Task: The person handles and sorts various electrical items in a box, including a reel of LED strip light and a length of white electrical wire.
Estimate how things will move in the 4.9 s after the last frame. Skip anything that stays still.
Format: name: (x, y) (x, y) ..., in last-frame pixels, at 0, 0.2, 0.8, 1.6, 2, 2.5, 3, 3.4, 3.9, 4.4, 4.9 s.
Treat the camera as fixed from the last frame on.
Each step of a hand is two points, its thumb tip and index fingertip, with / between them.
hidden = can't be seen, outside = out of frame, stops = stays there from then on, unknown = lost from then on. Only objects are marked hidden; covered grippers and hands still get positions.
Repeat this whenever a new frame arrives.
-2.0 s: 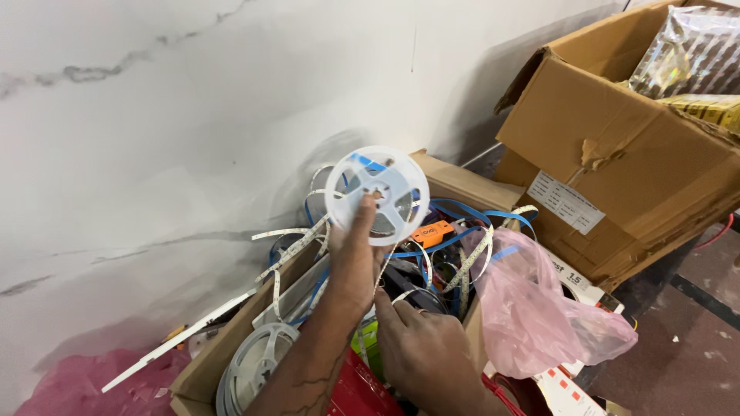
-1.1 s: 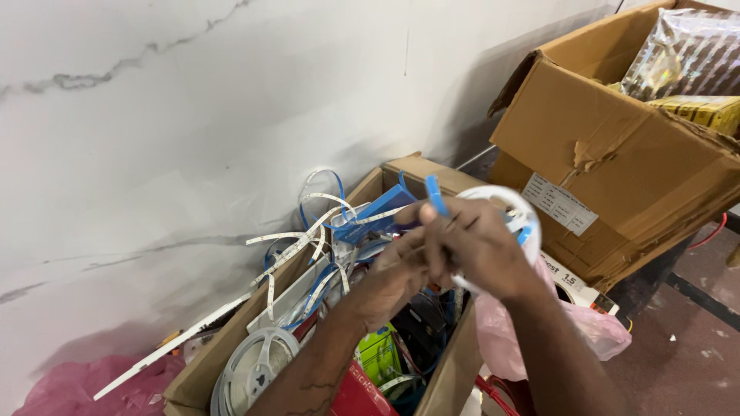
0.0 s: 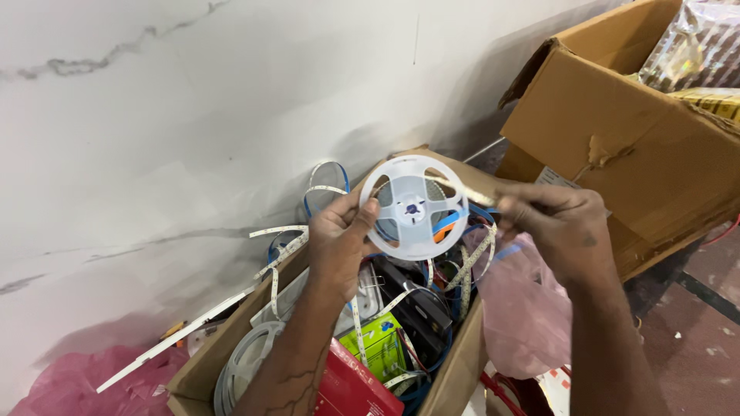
white plastic LED strip reel: (413, 208) (386, 217) (348, 210) (368, 192) (380, 195) (406, 211) (363, 207) (373, 201) (369, 192) (391, 206) (383, 205)
white LED strip with blue backing: (468, 193) (434, 218) (378, 249) (399, 224) (407, 184) (426, 200) (382, 229) (388, 230) hidden hidden hidden
white LED strip with blue backing: (473, 259) (473, 259) (473, 259) (473, 259) hidden hidden hidden (455, 272) (442, 229) (427, 242) (455, 163)
left hand: (371, 203)/(379, 191) (348, 194)/(358, 190) (299, 205)/(314, 203) (373, 208)/(376, 199) (379, 211)/(388, 203) (393, 217)/(401, 211) (328, 212)/(348, 207) (335, 202)/(354, 199) (329, 197)/(360, 182) (347, 196)/(378, 187) (339, 197)/(364, 187)
right hand: (503, 201)/(498, 194) (457, 244)/(457, 232) (397, 257)/(394, 249) (410, 231)/(399, 213) (407, 234)/(408, 220) (416, 242)/(421, 201) (397, 259)/(401, 220) (457, 278)/(441, 259) (448, 162)/(447, 160) (442, 232)/(426, 215) (455, 175)/(437, 207)

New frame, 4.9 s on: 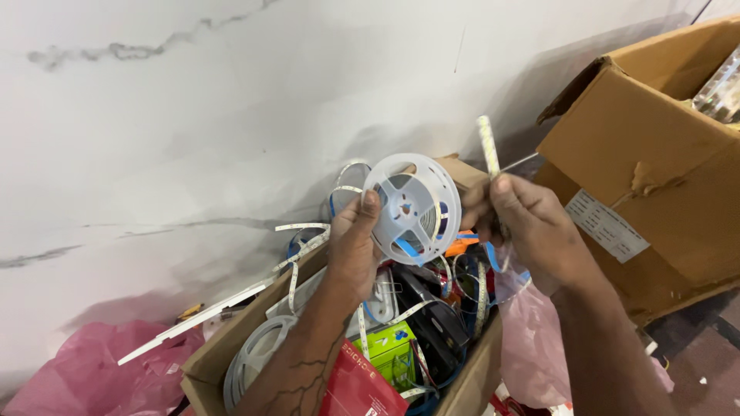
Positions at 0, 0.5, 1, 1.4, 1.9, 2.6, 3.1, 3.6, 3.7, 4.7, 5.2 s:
white plastic LED strip reel: (412, 209) (427, 246) (437, 263) (437, 250) (437, 259) (444, 298) (433, 286) (417, 285) (418, 286) (401, 225) (399, 222)
white LED strip with blue backing: (495, 173) (482, 187) (463, 198) (471, 192) (482, 174) (465, 210) (458, 203) (451, 215) (452, 214) (464, 164) (449, 176)
left hand: (368, 198)/(393, 190) (395, 207)/(406, 176) (431, 237)/(407, 175) (416, 224)/(411, 199) (418, 233)/(417, 202) (441, 268)/(447, 228) (434, 259)/(436, 215) (417, 255)/(428, 212) (419, 256)/(429, 213) (390, 202)/(376, 181) (386, 214)/(370, 177)
right hand: (493, 185)/(469, 217) (517, 193)/(505, 195) (451, 233)/(451, 218) (470, 207)/(465, 206) (487, 207)/(471, 202) (483, 265)/(470, 259) (478, 261)/(460, 246) (455, 273)/(430, 248) (452, 270)/(431, 248) (437, 206)/(437, 191) (428, 239)/(426, 201)

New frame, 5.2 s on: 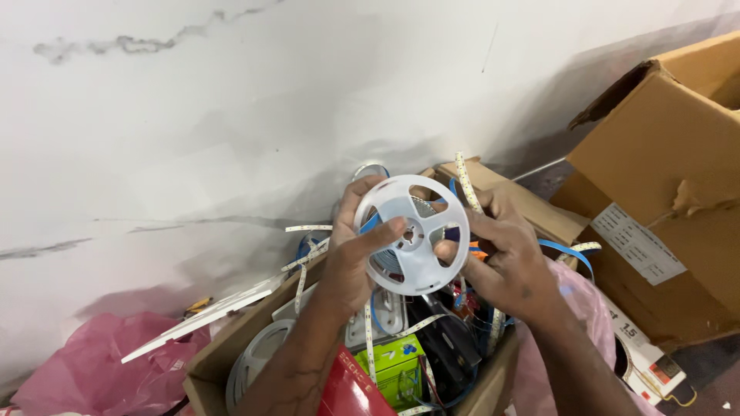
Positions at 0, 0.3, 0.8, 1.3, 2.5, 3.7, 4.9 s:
white plastic LED strip reel: (412, 235) (420, 241) (427, 241) (425, 246) (435, 264) (387, 208) (453, 247)
white LED strip with blue backing: (468, 191) (485, 191) (487, 189) (513, 204) (427, 193) (417, 266) (472, 295)
left hand: (398, 227)/(384, 184) (418, 240)/(408, 182) (424, 237)/(420, 209) (418, 234)/(418, 214) (439, 258)/(418, 208) (354, 206)/(364, 203) (447, 299)/(449, 223)
right hand: (442, 255)/(442, 214) (451, 252)/(455, 215) (461, 247)/(463, 213) (525, 230)/(525, 190) (469, 257)/(459, 244) (391, 267)/(412, 222) (502, 195)/(471, 207)

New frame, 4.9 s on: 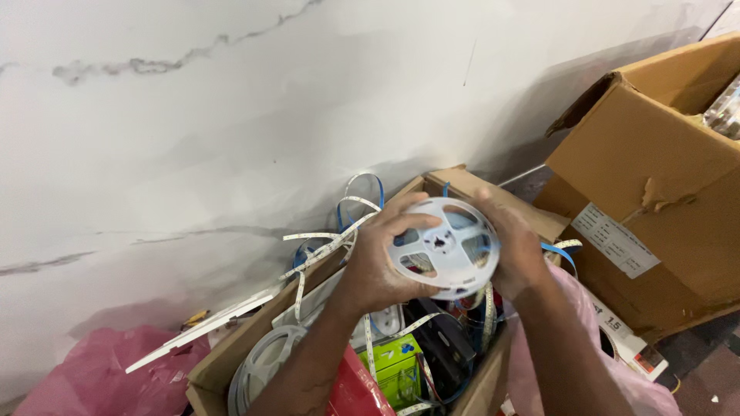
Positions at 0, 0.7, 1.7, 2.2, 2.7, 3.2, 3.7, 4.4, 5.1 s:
white plastic LED strip reel: (443, 245) (391, 201) (410, 182) (409, 200) (392, 234) (404, 254) (396, 237) (429, 231) (388, 217)
white LED strip with blue backing: (462, 289) (427, 237) (437, 210) (449, 214) (434, 273) (435, 263) (435, 262) (432, 274) (420, 237)
left hand: (439, 293)/(439, 222) (419, 227)/(371, 186) (416, 229)/(366, 172) (402, 218)/(422, 232) (298, 195)/(317, 209) (392, 228)/(398, 234) (382, 205)/(379, 208) (393, 208)/(385, 213) (351, 197)/(367, 199)
right hand: (485, 195)/(457, 207) (431, 225)/(426, 212) (434, 225)/(428, 211) (440, 212)/(431, 208) (439, 238)/(434, 241) (457, 239)/(444, 236) (440, 235)/(434, 224) (459, 220)/(447, 204) (446, 239)/(435, 226)

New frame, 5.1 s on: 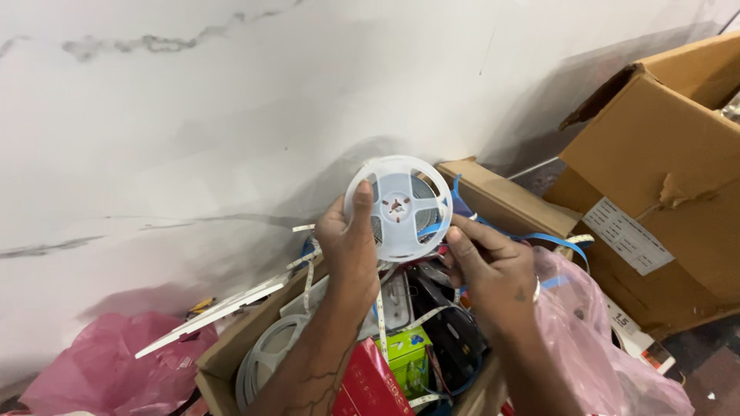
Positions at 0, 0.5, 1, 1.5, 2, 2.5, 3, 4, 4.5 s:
white plastic LED strip reel: (398, 208) (401, 220) (393, 214) (381, 202) (418, 218) (340, 210) (405, 256) (317, 182) (400, 229)
white LED strip with blue backing: (430, 229) (432, 202) (414, 188) (396, 172) hidden hidden hidden hidden hidden
long white LED strip with blue backing: (535, 283) (535, 283) (494, 292) (537, 190) (499, 199) (473, 238) (458, 178) (522, 128) (464, 191)
left hand: (362, 186)/(377, 189) (384, 186)/(391, 187) (384, 188)/(382, 183) (366, 180)/(367, 177) (383, 202)/(397, 197) (313, 195)/(334, 181) (380, 220)/(398, 205) (276, 179)/(302, 159) (377, 204)/(384, 195)
right hand: (457, 231)/(446, 218) (436, 217)/(426, 205) (497, 295)/(464, 292) (587, 127)/(581, 137) (463, 134)/(455, 129) outside (478, 148)/(453, 158) (591, 83)/(582, 73) (450, 225)/(434, 176)

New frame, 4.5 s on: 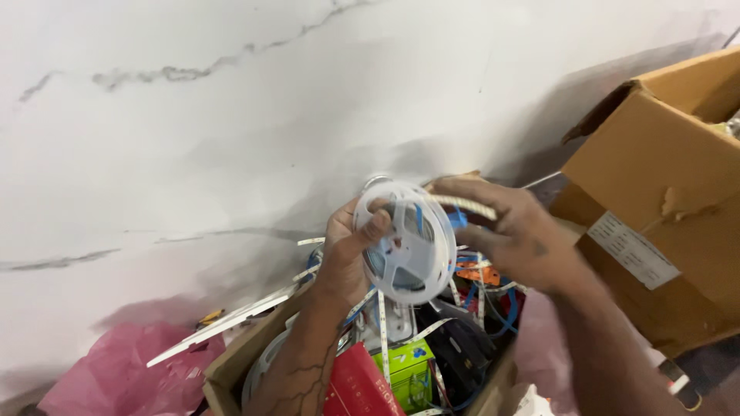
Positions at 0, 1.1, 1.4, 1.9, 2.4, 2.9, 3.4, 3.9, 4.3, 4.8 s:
white plastic LED strip reel: (405, 242) (414, 257) (424, 270) (424, 266) (424, 264) (418, 260) (423, 262) (422, 253) (421, 238) (428, 265)
long white LED strip with blue backing: (465, 205) (474, 199) (523, 170) (454, 201) (443, 225) (440, 227) (443, 231) (469, 251) (463, 312) (470, 310)
left hand: (382, 218)/(389, 209) (393, 232)/(403, 216) (417, 250)/(414, 233) (429, 256)/(422, 239) (429, 252)/(423, 232) (422, 245)/(415, 225) (430, 246)/(421, 212) (426, 235)/(415, 202) (406, 213)/(392, 194) (427, 236)/(417, 232)
right hand: (454, 238)/(437, 191) (527, 177)/(525, 167) (565, 142)/(555, 123) (481, 208)/(479, 192) (477, 239)/(455, 217) (498, 237)/(460, 218) (474, 225)/(472, 225) (466, 237)/(450, 233) (445, 232)/(435, 214) (440, 243)/(427, 233)

